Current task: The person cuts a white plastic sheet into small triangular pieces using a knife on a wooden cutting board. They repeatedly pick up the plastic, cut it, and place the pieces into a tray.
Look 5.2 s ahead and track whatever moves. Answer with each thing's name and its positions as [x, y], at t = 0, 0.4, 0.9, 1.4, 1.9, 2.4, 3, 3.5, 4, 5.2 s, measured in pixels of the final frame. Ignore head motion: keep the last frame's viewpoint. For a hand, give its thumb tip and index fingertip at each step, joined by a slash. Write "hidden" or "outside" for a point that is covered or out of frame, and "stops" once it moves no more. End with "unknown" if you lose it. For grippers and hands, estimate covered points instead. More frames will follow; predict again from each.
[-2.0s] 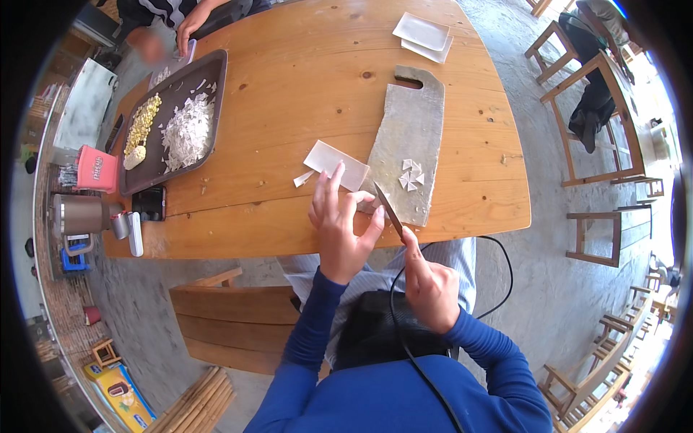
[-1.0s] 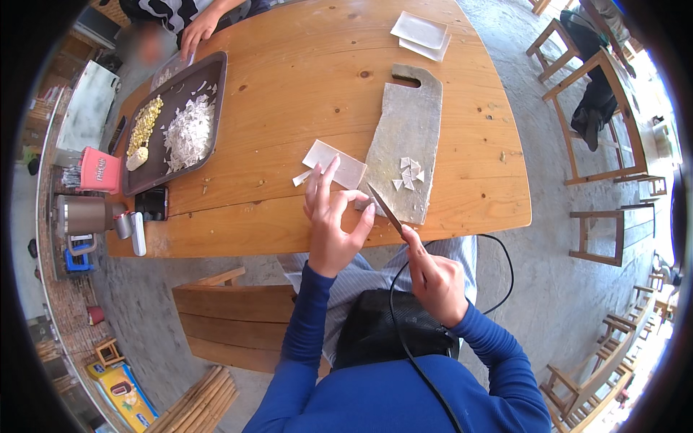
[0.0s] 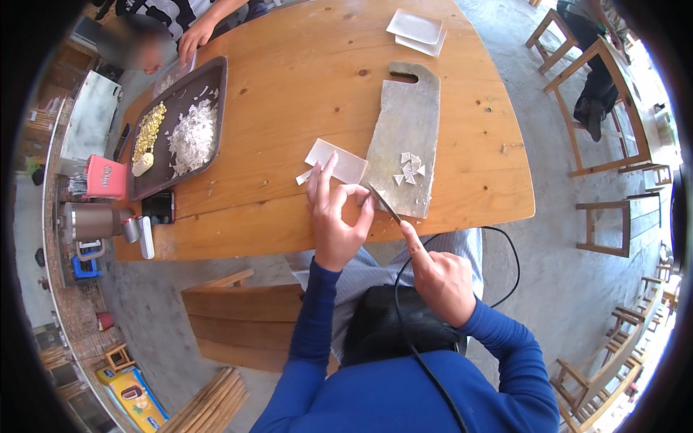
small knife with reddish handle: [393, 214] [413, 199] [412, 203] [448, 174] stops
bunch of white plastic triangles: [409, 168] [409, 168] [389, 172] [378, 176] [378, 180] [375, 180] [377, 186] [380, 188] [385, 182] [331, 152]
left hand: [368, 202]/[362, 196] [361, 203]/[356, 199] [380, 190]/[374, 185] [397, 205]/[384, 155] [391, 195]/[382, 176] [386, 194]/[380, 168] [378, 199]/[376, 178] [380, 199]/[376, 190] [388, 187]/[391, 171] [335, 152]/[324, 151]
right hand: [424, 266]/[407, 220] [427, 228]/[427, 201] [429, 239]/[424, 205] [454, 200]/[462, 172] stops

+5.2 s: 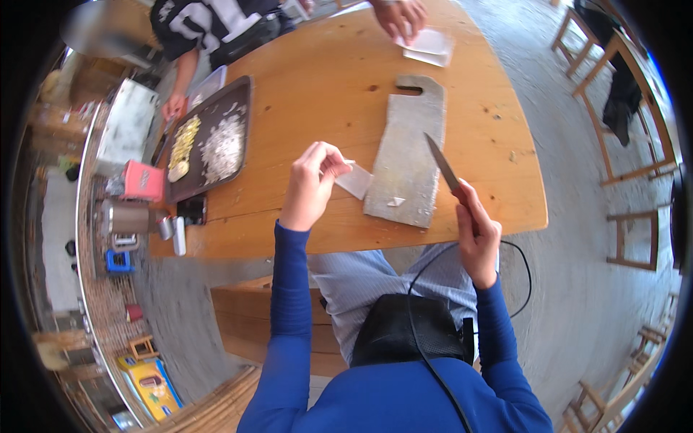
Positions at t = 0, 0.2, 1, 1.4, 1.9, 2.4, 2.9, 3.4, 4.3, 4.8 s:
rectangular white plastic sheet: [353, 180] [353, 180] [353, 180] [353, 180] [353, 180] [353, 180] [353, 180] [353, 180] [400, 177] [404, 179]
bunch of white plastic triangles: [346, 163] [273, 141] hidden hidden hidden hidden hidden hidden hidden hidden
pair of white plastic triangles: [395, 201] [395, 201] [395, 201] [395, 201] [396, 204] [371, 189] hidden hidden hidden hidden
left hand: [347, 164]/[337, 163] [275, 142]/[267, 143] [207, 159]/[203, 161] [383, 207]/[376, 188] [393, 206]/[392, 201] [367, 191]/[365, 188] [216, 161]/[212, 164] [342, 171]/[314, 161] [389, 161]/[377, 158] [414, 188]/[391, 156]

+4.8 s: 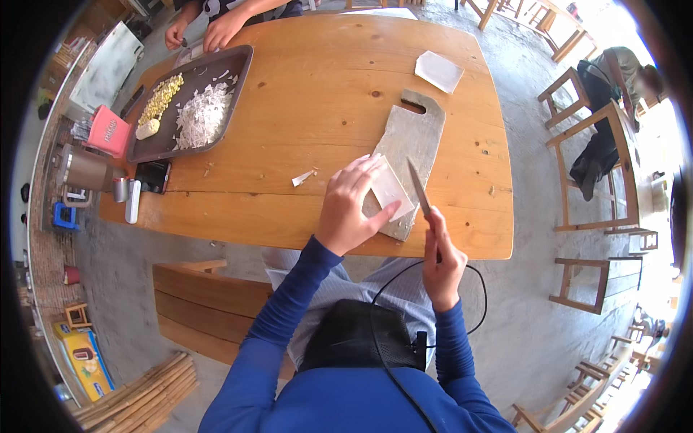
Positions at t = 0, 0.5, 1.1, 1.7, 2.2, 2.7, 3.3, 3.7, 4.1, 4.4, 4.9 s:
small knife with reddish handle: [424, 205] [406, 195] [406, 193] [402, 187] [402, 183] [409, 194] [409, 193] [407, 186] [414, 204] [417, 210] [420, 218]
right hand: [431, 232]/[434, 210] [422, 232]/[414, 199] [426, 236]/[412, 195] [427, 232]/[408, 187] [430, 224]/[411, 182] [437, 239]/[419, 196] [432, 238]/[413, 193] [433, 224]/[413, 184] [443, 247]/[423, 205] [444, 254]/[426, 214] [442, 266]/[427, 220]

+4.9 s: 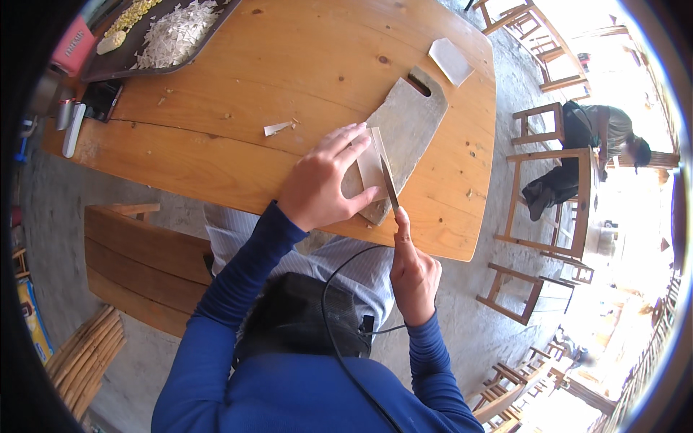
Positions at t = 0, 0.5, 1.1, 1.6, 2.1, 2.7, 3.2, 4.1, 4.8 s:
small knife with reddish handle: [394, 201] [389, 178] [396, 209] [419, 219] [422, 215] [404, 206] [389, 189] [387, 179] [399, 201]
rectangular white plastic sheet: [372, 167] [372, 167] [368, 168] [334, 145] [337, 121] stops
long narrow white plastic strip: hidden [380, 150] [380, 150] [380, 150] [380, 154] [366, 180] [364, 186] [367, 184] [368, 167]
right hand: [405, 255]/[404, 207] [400, 229]/[398, 180] [407, 253]/[407, 216] [417, 248]/[430, 222] [419, 243]/[434, 218] [403, 237]/[418, 210] [393, 225]/[402, 194] [399, 235]/[398, 185] [402, 237]/[411, 206]

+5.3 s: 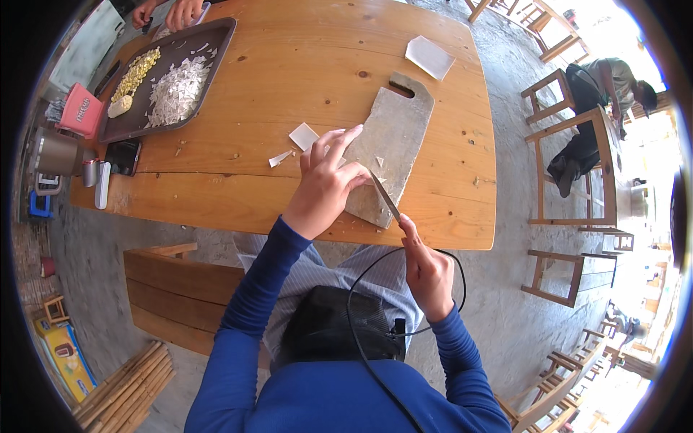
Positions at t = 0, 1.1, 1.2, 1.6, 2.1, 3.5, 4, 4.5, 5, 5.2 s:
small knife with reddish handle: [395, 212] [387, 198] [388, 202] [392, 204] [388, 207] [379, 200] [390, 203] [388, 211] [383, 204] [378, 200]
long narrow white plastic strip: [365, 181] [355, 178] [355, 181] [356, 186] [360, 187] [356, 192] [362, 186] [357, 181] stops
left hand: [364, 181]/[361, 179] [354, 183]/[341, 175] [353, 184]/[341, 176] [360, 184]/[342, 183] [355, 191]/[347, 190] [357, 198]/[349, 193] [356, 194]/[355, 190] [353, 184]/[351, 180] unknown
right hand: [412, 249]/[406, 213] [407, 245]/[397, 202] [408, 246]/[400, 206] [407, 240]/[405, 206] [401, 243]/[398, 209] [394, 250]/[389, 204] [407, 247]/[400, 207] [409, 254]/[399, 213] [404, 249]/[392, 206] [403, 249]/[389, 204]

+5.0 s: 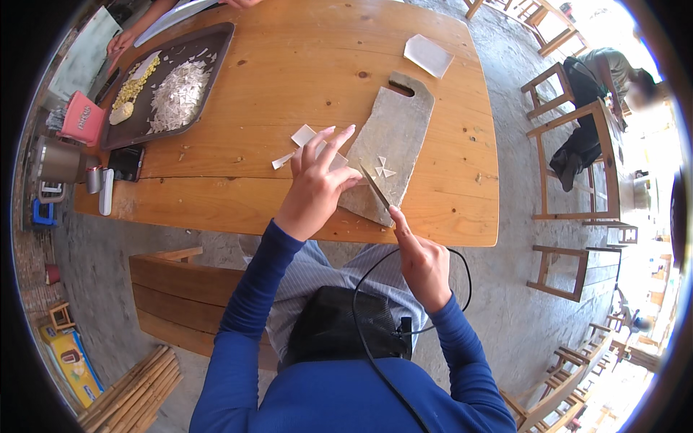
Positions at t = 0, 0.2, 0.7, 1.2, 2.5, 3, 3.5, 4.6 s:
small knife with reddish handle: [386, 202] [381, 199] [381, 194] [389, 204] [369, 193] [393, 210] [384, 213] [399, 196]
right hand: [408, 247]/[395, 205] [407, 247]/[392, 202] [402, 240]/[391, 197] [402, 240]/[399, 204] [388, 245]/[380, 198] [407, 252]/[404, 211] [403, 255]/[395, 214] [405, 228]/[409, 199]

